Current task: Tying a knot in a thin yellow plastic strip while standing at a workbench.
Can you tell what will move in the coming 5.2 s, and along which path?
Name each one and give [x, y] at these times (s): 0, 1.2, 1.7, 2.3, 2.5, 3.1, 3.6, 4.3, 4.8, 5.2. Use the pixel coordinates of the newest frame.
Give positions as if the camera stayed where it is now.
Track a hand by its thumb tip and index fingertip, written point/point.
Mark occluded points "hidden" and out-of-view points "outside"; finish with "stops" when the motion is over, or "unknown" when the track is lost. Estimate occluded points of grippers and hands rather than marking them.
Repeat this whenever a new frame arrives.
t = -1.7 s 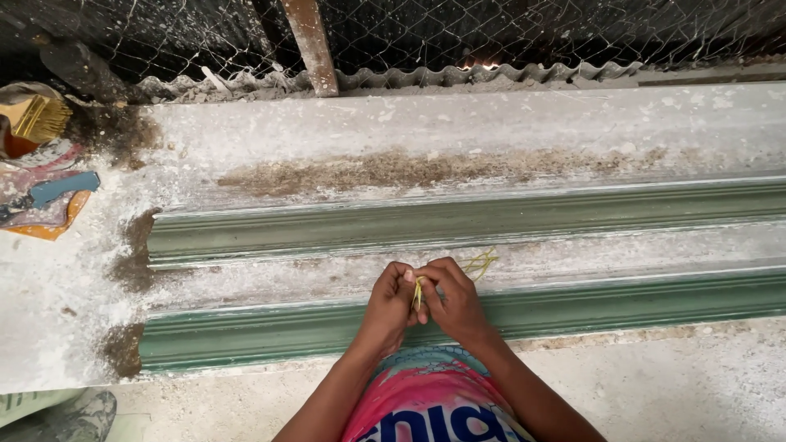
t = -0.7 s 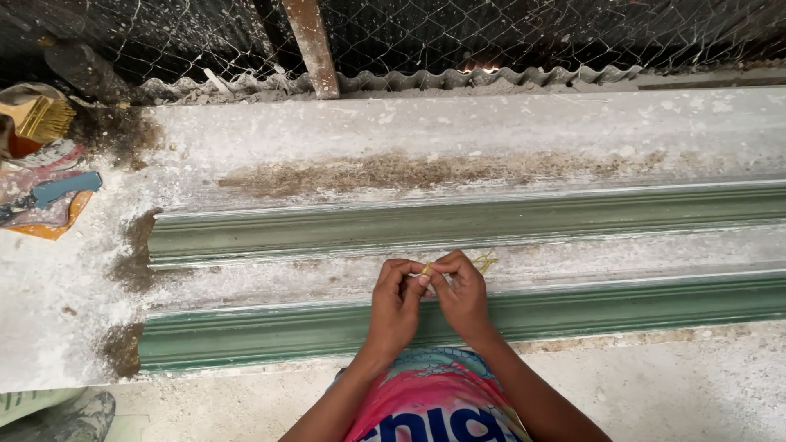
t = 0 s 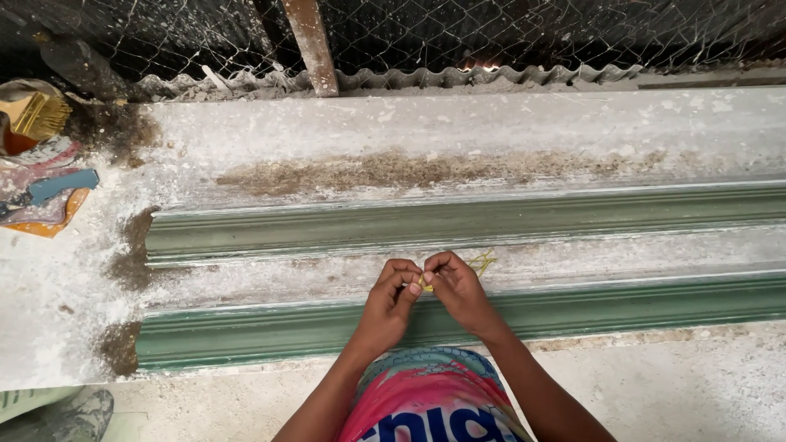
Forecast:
left hand: [419, 282]/[425, 290] [424, 281]/[427, 279] [426, 287]/[426, 276] [413, 293]/[422, 291] [415, 299]/[421, 305] [412, 301]/[425, 292] [424, 311]/[440, 311] [411, 303]/[430, 313] [406, 284]/[402, 288] [413, 306]/[425, 313]
right hand: [427, 274]/[426, 269] [432, 271]/[428, 270] [444, 269]/[444, 265] [426, 290]/[416, 286] [444, 285]/[441, 289] [446, 277]/[430, 275] [454, 271]/[444, 269] [461, 275]/[461, 272] [441, 299]/[448, 301] [469, 279]/[470, 280]

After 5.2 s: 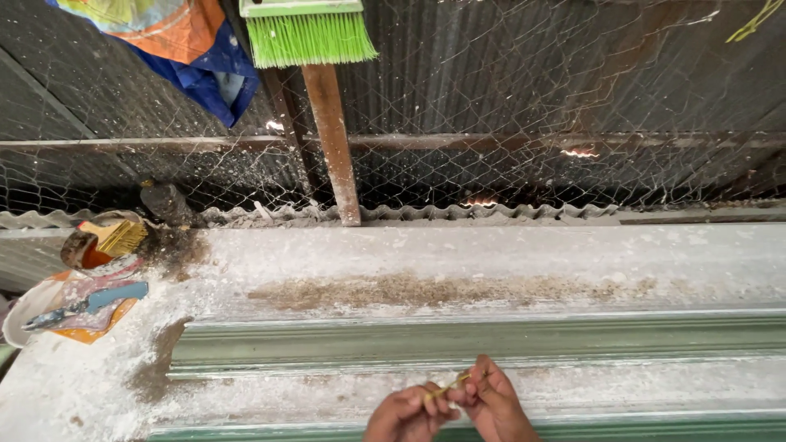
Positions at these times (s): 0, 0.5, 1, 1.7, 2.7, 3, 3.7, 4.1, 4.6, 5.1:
thin yellow plastic strip: [447, 388] [449, 382] [515, 387] [475, 390] [469, 369] hidden hidden hidden hidden hidden
bunch of knotted yellow plastic strips: [491, 371] [491, 371] [491, 371] [491, 371] [491, 371] [491, 371] [494, 370] [502, 361] [533, 330] [556, 343]
left hand: [419, 403]/[431, 411] [443, 360]/[445, 354] [518, 413]/[528, 420] [457, 366]/[451, 357] [448, 359]/[443, 351] [455, 378]/[451, 359] [463, 380]/[459, 370] [468, 377]/[468, 363] [491, 342]/[489, 322] [507, 339]/[507, 332]
right hand: [475, 378]/[477, 379] [466, 407]/[475, 405] [518, 363]/[523, 369] [508, 412]/[517, 410] [489, 376]/[494, 374] [488, 374]/[495, 371] [488, 369]/[492, 367] [493, 367]/[497, 362] [513, 346]/[516, 342] [567, 326]/[564, 320]

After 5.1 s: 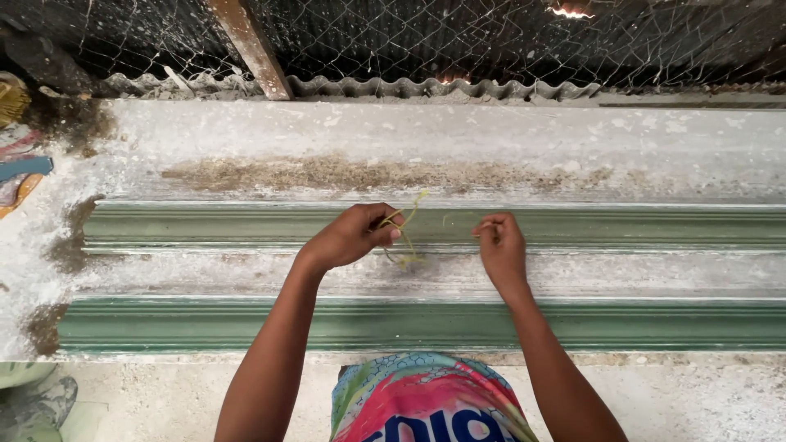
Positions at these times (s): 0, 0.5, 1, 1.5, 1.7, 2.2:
bunch of knotted yellow plastic strips: [403, 230] [435, 236] [432, 231] [419, 254] [379, 245] [273, 248]
left hand: [398, 235]/[403, 229] [421, 224]/[427, 215] [395, 226]/[411, 210] [414, 261]/[426, 235] [406, 263]/[416, 237] [372, 282]/[383, 264]
right hand: [484, 227]/[481, 221] [474, 231]/[448, 229] [462, 235]/[463, 227] [461, 239]/[434, 250] [429, 255]/[427, 260] [415, 285]/[416, 286]

